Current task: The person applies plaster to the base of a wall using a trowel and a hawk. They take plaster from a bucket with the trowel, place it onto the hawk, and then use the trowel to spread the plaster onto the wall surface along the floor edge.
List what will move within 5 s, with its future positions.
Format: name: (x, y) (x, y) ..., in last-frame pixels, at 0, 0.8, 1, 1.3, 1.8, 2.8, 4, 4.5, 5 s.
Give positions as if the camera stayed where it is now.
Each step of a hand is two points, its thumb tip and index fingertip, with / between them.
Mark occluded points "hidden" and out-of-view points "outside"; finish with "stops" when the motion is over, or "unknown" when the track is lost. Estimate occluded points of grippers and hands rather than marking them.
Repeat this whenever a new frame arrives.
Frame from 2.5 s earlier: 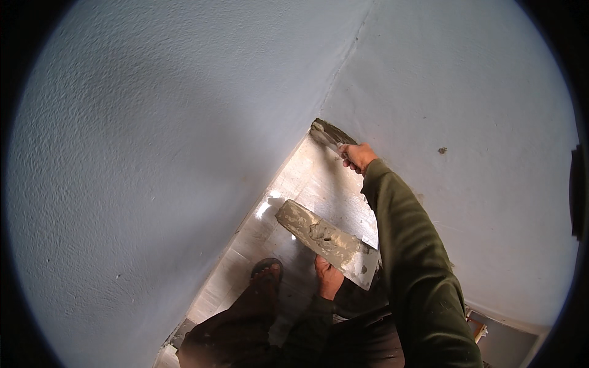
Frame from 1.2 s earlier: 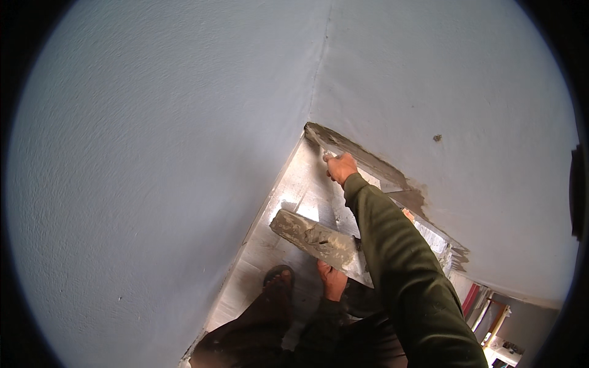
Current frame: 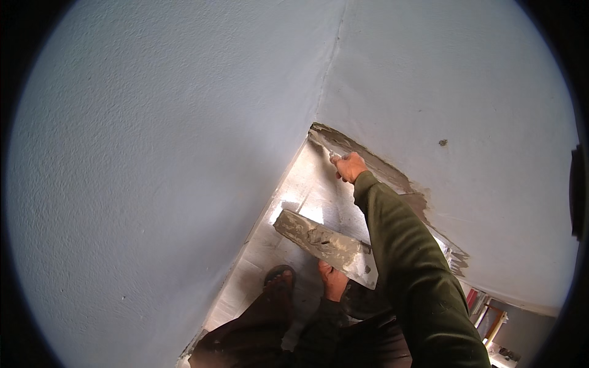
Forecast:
wide putty knife: (326, 147) (349, 157) (339, 159) (324, 146) (352, 158) (349, 154) (361, 169) (350, 170) (389, 242)
left hand: (342, 254)/(344, 247) (342, 252)/(346, 246) (342, 253)/(345, 247) (341, 254)/(344, 247) (341, 253)/(343, 247) (337, 253)/(338, 246) (340, 251)/(342, 245) (339, 251)/(340, 244) (342, 245)/(342, 234)
right hand: (333, 159)/(340, 172) (358, 178)/(359, 189) (347, 175)/(352, 186) (332, 161)/(338, 175) (360, 178)/(361, 188) (359, 161)/(366, 176) (370, 185)/(376, 195) (363, 191)/(373, 189) (409, 269)/(413, 260)

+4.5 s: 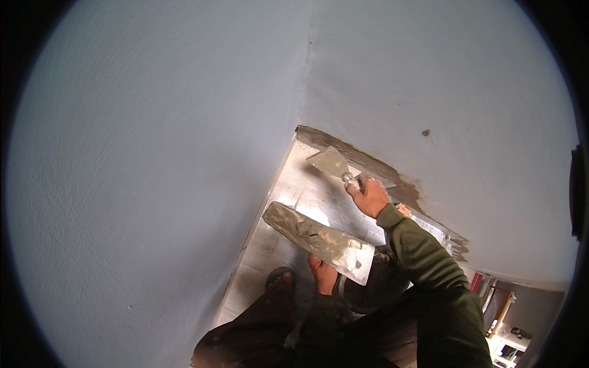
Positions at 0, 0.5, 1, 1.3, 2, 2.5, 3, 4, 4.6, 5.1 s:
wide putty knife: (335, 167) (377, 233) (381, 234) (403, 209) (390, 250) (394, 274) (383, 260) (377, 251) (410, 251) (366, 218)
rectangular steel plastering trowel (hawk): (319, 240) (315, 230) (311, 237) (312, 233) (318, 221) (338, 222) (346, 216) (342, 207) (359, 237) (219, 303)
left hand: (330, 247)/(331, 240) (331, 240)/(331, 229) (330, 244)/(328, 232) (332, 241)/(328, 228) (334, 237)/(335, 225) (354, 247)/(356, 233) (370, 247)/(374, 228) (362, 242)/(362, 216) (359, 257)/(366, 241) (277, 307)/(278, 286)
right hand: (349, 187)/(359, 185) (400, 259)/(404, 250) (401, 262)/(401, 256) (415, 248)/(412, 242) (397, 286)/(393, 277) (395, 306)/(386, 301) (376, 301)/(368, 291) (376, 291)/(366, 285) (406, 296)/(392, 279) (358, 249)/(351, 239)

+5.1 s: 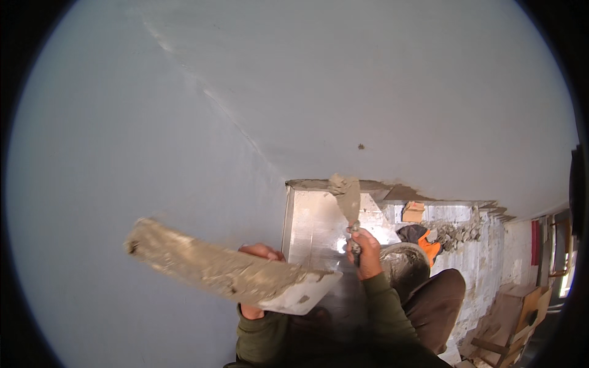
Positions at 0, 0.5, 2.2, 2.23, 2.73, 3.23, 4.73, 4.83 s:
wide putty knife: (350, 205) (308, 210) (292, 205) (292, 205) (294, 202) (291, 202) (298, 197) (297, 198)
rectangular steel plastering trowel (hawk): (230, 273) (222, 276) (225, 252) (225, 252) (226, 250) (225, 248) (215, 249) (215, 247)
left hand: (275, 269)/(272, 253) (237, 270)/(243, 265) (228, 250)/(247, 245) (228, 250)/(247, 245) (228, 251)/(248, 238) (232, 249)/(249, 238) (234, 251)/(247, 244) (230, 251)/(244, 238)
right hand: (355, 233)/(348, 229) (304, 226)/(300, 229) (294, 231)/(299, 217) (295, 232)/(300, 218) (292, 226)/(298, 212) (292, 229)/(297, 213) (304, 220)/(306, 205) (302, 221)/(304, 206)

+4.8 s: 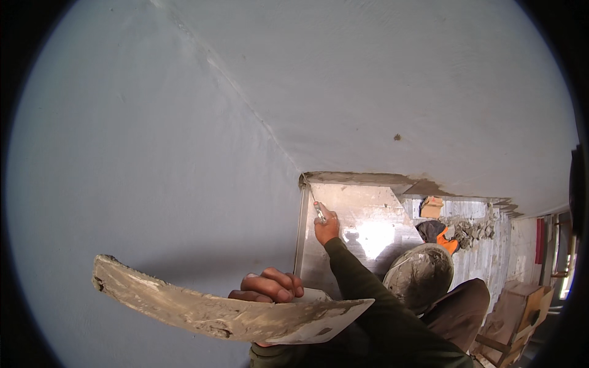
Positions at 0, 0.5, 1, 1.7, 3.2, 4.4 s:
wide putty knife: (312, 193) (311, 198) (354, 205) (318, 201) (308, 200) (315, 196)
rectangular steel plastering trowel (hawk): (230, 316) (228, 309) (245, 281) (242, 306) (239, 301) (233, 303)
left hand: (252, 317)/(269, 302) (254, 313)/(270, 299) (287, 286)/(291, 273) (302, 301)/(291, 290) (305, 299)/(297, 287) (284, 320)/(290, 290)
right hand: (318, 220)/(320, 203) (315, 229)/(320, 212) (362, 238)/(358, 225) (324, 215)/(331, 213) (309, 219)/(315, 218) (319, 216)/(322, 204)

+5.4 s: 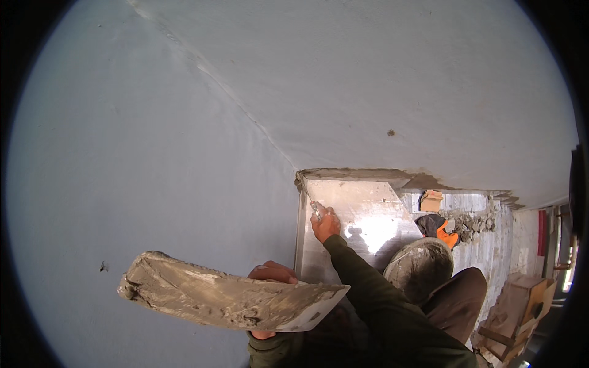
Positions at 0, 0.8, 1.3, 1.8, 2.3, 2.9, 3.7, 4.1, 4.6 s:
wide putty knife: (308, 195) (308, 197) (307, 196) (312, 198) (306, 192) (345, 205) (403, 232) (460, 244) (410, 275)
rectangular steel plastering trowel (hawk): (232, 300) (229, 299) (227, 302) (227, 302) (228, 301) (267, 263) (368, 241) (359, 233) (342, 224)
left hand: (282, 316)/(286, 286) (293, 324)/(287, 287) (288, 314)/(283, 287) (284, 303)/(286, 289) (290, 287)/(284, 289) (289, 278)/(292, 268) (369, 253)/(378, 235) (356, 240)/(365, 226) (370, 257)/(370, 239)
right hand: (315, 216)/(317, 203) (311, 213)/(320, 213) (310, 212)/(317, 210) (315, 213)/(326, 210) (311, 206)/(321, 206) (358, 244)/(354, 231) (438, 250)/(436, 229) (471, 275)/(476, 257) (438, 303)/(432, 305)

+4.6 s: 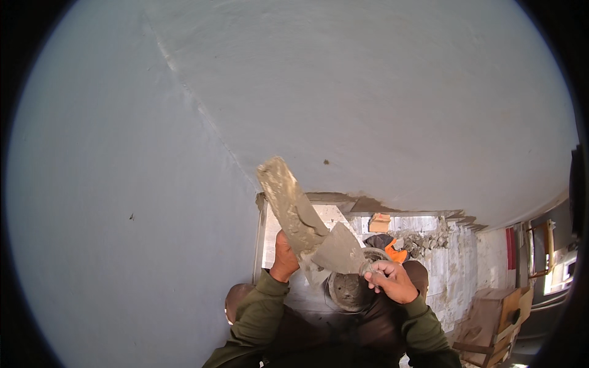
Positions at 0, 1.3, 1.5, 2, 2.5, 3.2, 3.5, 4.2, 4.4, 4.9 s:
wide putty knife: (344, 255) (325, 230) (306, 228) (294, 216) (284, 209) (291, 204) (303, 203) (284, 212) (283, 208) (305, 205)
rectangular steel plastering trowel (hawk): (296, 217) (349, 251) (358, 247) (347, 232) (341, 224) (346, 222) (348, 221) (331, 220) (333, 221) (337, 224)
left hand: (313, 237)/(313, 227) (341, 269)/(345, 255) (347, 264)/(352, 249) (330, 253)/(337, 237) (327, 251)/(329, 233) (325, 252)/(325, 238) (325, 252)/(325, 239) (315, 253)/(316, 236) stops
right hand: (368, 274)/(365, 278) (340, 245)/(339, 248) (317, 242)/(317, 247) (301, 229)/(304, 234) (293, 216)/(294, 222) (301, 210)/(300, 216) (314, 209)/(312, 215) (291, 220)/(294, 227) (291, 216)/(292, 223) (315, 215)/(312, 221)

